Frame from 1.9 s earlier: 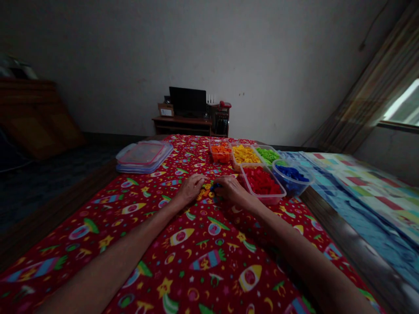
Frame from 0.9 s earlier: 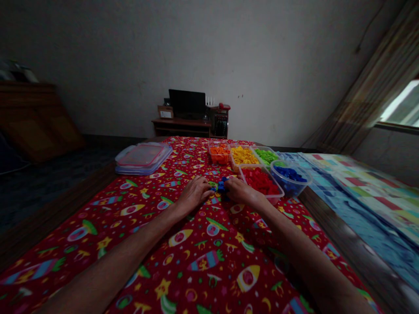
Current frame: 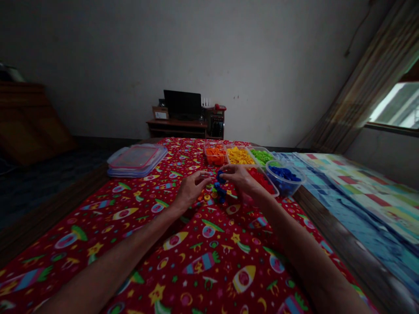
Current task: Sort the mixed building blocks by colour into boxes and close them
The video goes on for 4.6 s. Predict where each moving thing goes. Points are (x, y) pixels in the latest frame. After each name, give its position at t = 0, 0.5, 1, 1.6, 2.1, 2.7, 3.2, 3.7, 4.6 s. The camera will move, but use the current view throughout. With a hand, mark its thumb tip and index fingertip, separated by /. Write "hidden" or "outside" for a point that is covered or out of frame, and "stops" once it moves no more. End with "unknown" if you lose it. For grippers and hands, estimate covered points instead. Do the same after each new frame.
bunch of blue blocks: (221, 176) (282, 160) hidden hidden hidden hidden hidden hidden hidden
bunch of blue blocks: (219, 188) (219, 188) (218, 187) (216, 187) (219, 181) (286, 165) hidden hidden hidden
left hand: (212, 179)/(211, 176) (185, 177)/(190, 175) (187, 180)/(193, 180) (188, 183)/(194, 183) (188, 183)/(195, 185) (189, 184)/(196, 186) (192, 182)/(197, 177) (198, 189)/(203, 184) (194, 183)/(197, 181)
right hand: (220, 176)/(218, 173) (282, 160)/(280, 156) (222, 189)/(221, 190) (222, 184)/(217, 186) (220, 181)/(219, 187) (285, 162)/(283, 162) (225, 187)/(224, 187) (218, 190)/(217, 194) (214, 184)/(212, 183)

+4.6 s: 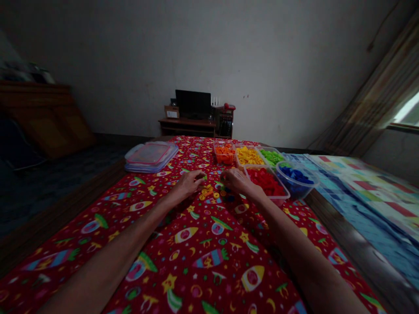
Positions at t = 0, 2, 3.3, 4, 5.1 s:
bunch of green blocks: (221, 181) (271, 146) hidden hidden hidden
left hand: (204, 180)/(207, 179) (202, 182)/(205, 180) (204, 191)/(208, 189) (207, 187)/(208, 181) (204, 165)/(211, 167)
right hand: (223, 182)/(221, 181) (268, 146)/(267, 146) (215, 195)/(212, 194) (216, 189)/(210, 187) (211, 185)/(204, 185)

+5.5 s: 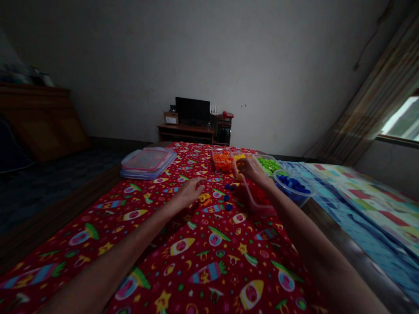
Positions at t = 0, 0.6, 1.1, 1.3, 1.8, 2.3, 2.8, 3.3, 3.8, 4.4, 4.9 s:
bunch of yellow blocks: (204, 197) (203, 197) (205, 190) (210, 188) (245, 155) hidden hidden hidden hidden hidden hidden
small orange block: (208, 203) (208, 203) (208, 203) (208, 203) (208, 203) (208, 203) (207, 203) (205, 191) (222, 157) hidden hidden
left hand: (205, 186)/(207, 180) (203, 199)/(206, 196) (205, 191)/(205, 189) (202, 188)/(202, 188) (197, 190)/(200, 189) (197, 190)/(201, 190) (208, 205)/(212, 199) (209, 193)/(207, 185) (204, 189)/(205, 188) stops
right hand: (241, 169)/(235, 168) (214, 190)/(211, 191) (207, 199)/(206, 201) (212, 192)/(211, 196) (245, 157)/(244, 158) unknown

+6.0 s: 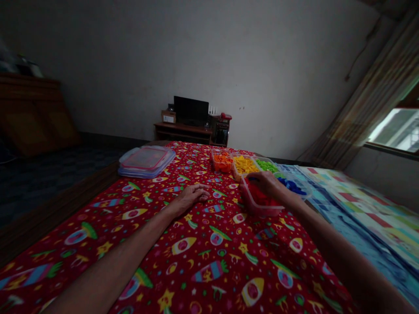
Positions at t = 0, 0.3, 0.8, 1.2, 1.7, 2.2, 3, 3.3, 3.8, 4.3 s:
bunch of round blue blocks: (253, 180) (286, 173) hidden hidden hidden hidden hidden hidden hidden hidden
left hand: (206, 190)/(208, 190) (207, 190)/(208, 189) (207, 191)/(208, 190) (208, 191)/(208, 190) (208, 191)/(208, 190) (207, 191)/(208, 190) (209, 191)/(210, 192) (209, 192)/(210, 191) (208, 191)/(209, 191) (207, 196)/(210, 199)
right hand: (251, 182)/(247, 183) (284, 173)/(281, 170) (252, 194)/(247, 193) (255, 199)/(251, 199) (262, 193)/(251, 190) (253, 194)/(244, 190) unknown

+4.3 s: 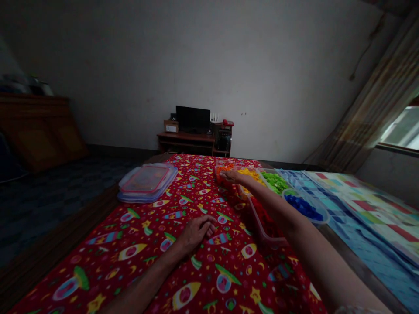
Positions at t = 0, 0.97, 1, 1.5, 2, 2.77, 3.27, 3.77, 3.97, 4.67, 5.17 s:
clear box of orange blocks: (225, 175) (228, 184) stops

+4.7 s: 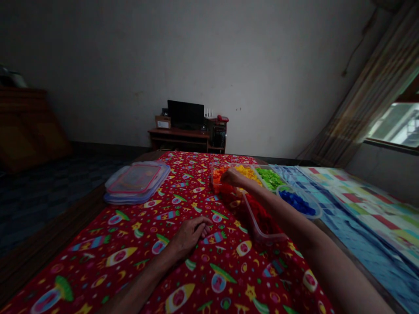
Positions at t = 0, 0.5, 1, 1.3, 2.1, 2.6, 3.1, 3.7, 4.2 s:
right hand: (227, 181)/(223, 184) (232, 180)/(233, 184) (229, 178)/(227, 180) (226, 178)/(223, 181) (232, 176)/(226, 175) (231, 169)/(227, 167) (233, 165)/(227, 163) unknown

